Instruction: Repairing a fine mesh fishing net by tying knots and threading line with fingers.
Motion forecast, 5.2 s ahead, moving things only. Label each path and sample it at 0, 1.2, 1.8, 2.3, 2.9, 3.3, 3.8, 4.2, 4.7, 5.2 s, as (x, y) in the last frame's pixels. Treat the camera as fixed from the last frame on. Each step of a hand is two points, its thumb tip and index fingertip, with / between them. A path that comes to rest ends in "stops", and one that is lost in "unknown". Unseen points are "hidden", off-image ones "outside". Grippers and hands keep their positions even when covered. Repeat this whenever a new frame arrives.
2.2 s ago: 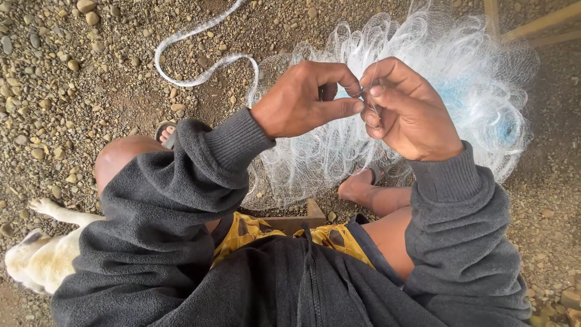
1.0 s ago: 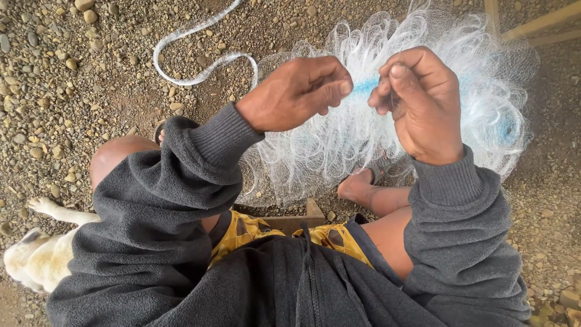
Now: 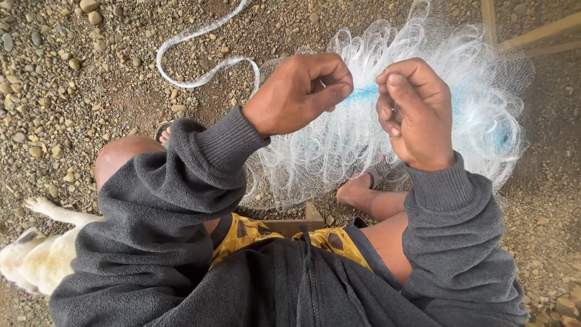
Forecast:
thin clear fishing line: (366, 86) (355, 87) (357, 86) (359, 85) (362, 93) (360, 94) (352, 94) stops
left hand: (347, 89)/(343, 95) (346, 86)/(342, 91) (348, 84)/(345, 90) (340, 78)/(345, 85) (330, 98)/(331, 102) (328, 94)/(326, 99) (340, 88)/(337, 94) (345, 100)/(345, 98) (341, 92)/(343, 91) (327, 90)/(343, 82)
right hand: (390, 75)/(383, 83) (365, 96)/(358, 87) (376, 89)/(367, 85) (389, 86)/(387, 84) (404, 77)/(405, 74) (388, 89)/(387, 83) (355, 102)/(356, 82) (364, 91)/(351, 88) (379, 78)/(373, 77) (397, 72)/(398, 74)

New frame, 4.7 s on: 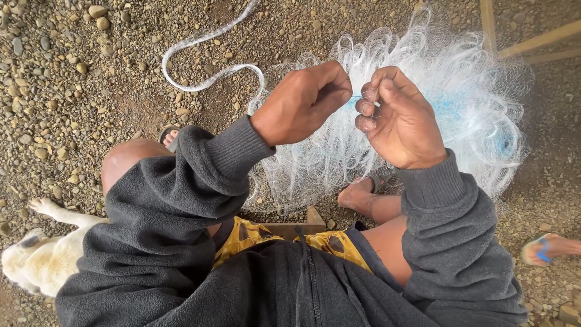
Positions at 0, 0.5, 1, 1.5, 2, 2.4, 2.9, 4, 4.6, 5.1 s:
left hand: (343, 96)/(345, 95) (329, 94)/(345, 87) (344, 96)/(342, 103) (343, 95)/(343, 100) (341, 94)/(342, 96) (328, 96)/(342, 92) (343, 109)/(342, 111) (338, 83)/(339, 89) (349, 84)/(353, 83) (344, 87)/(356, 83)
right hand: (380, 82)/(374, 81) (397, 77)/(399, 79) (394, 81)/(396, 81) (376, 89)/(373, 83) (358, 102)/(366, 92) (372, 91)/(373, 81) (385, 83)/(386, 79) (379, 86)/(379, 81) (361, 96)/(368, 90) (357, 99)/(360, 95)

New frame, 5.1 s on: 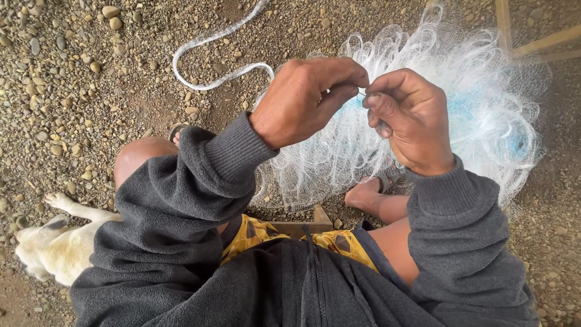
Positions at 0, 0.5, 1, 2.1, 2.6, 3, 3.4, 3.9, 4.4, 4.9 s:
thin clear fishing line: (363, 94) (367, 93) (363, 96) (371, 89) (406, 102) (404, 115) (418, 108) (414, 94) (409, 102) (403, 101)
left hand: (354, 85)/(366, 81) (346, 82)/(352, 71) (345, 86)/(350, 78) (338, 65)/(339, 76) (401, 92)/(395, 90) (387, 86)/(392, 93) (387, 106)/(388, 111) (388, 87)/(388, 93) (379, 81)/(380, 95) (378, 94)/(376, 100)
right hand: (367, 97)/(370, 93) (395, 86)/(384, 84) (373, 100)/(371, 86) (399, 122)/(387, 101) (410, 106)/(393, 110) (448, 106)/(419, 117) (456, 107)/(431, 103) (460, 87)/(439, 86) (458, 91)/(437, 94) (444, 98)/(427, 96)

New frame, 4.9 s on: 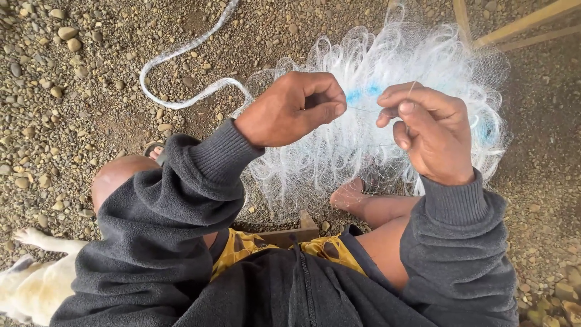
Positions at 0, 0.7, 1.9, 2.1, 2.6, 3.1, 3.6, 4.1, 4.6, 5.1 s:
thin clear fishing line: (365, 110) (359, 102) (357, 110) (358, 110) (357, 96) (360, 87) (355, 94) (352, 98) (352, 96) (351, 93)
left hand: (340, 106)/(339, 112) (339, 89)/(340, 95) (348, 103)/(354, 105) (348, 105)/(354, 107) (333, 94)/(337, 98) (329, 87)/(327, 92) (332, 87)/(327, 94) (332, 83)/(327, 90) (331, 84)/(328, 89) (338, 84)/(336, 85)
right hand: (403, 105)/(387, 103) (373, 106)/(372, 96) (354, 113)/(372, 74) (353, 116)/(350, 95) (384, 96)/(377, 91) (391, 85)/(392, 83) (379, 93)/(379, 84) (369, 106)/(367, 93) (365, 106)/(363, 92) (352, 116)/(355, 105)

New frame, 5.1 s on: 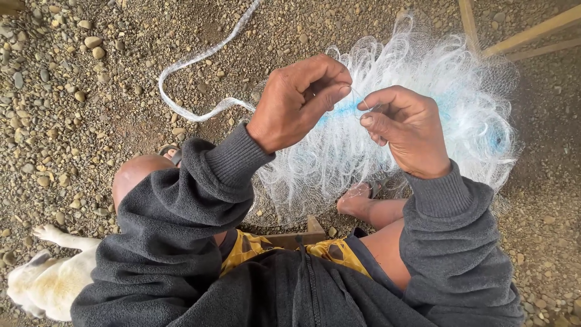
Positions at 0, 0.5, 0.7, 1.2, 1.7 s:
right hand: (360, 119)/(362, 109) (360, 119)/(361, 109) (366, 116)/(365, 108) (365, 116)/(362, 110) (362, 131)/(354, 93)

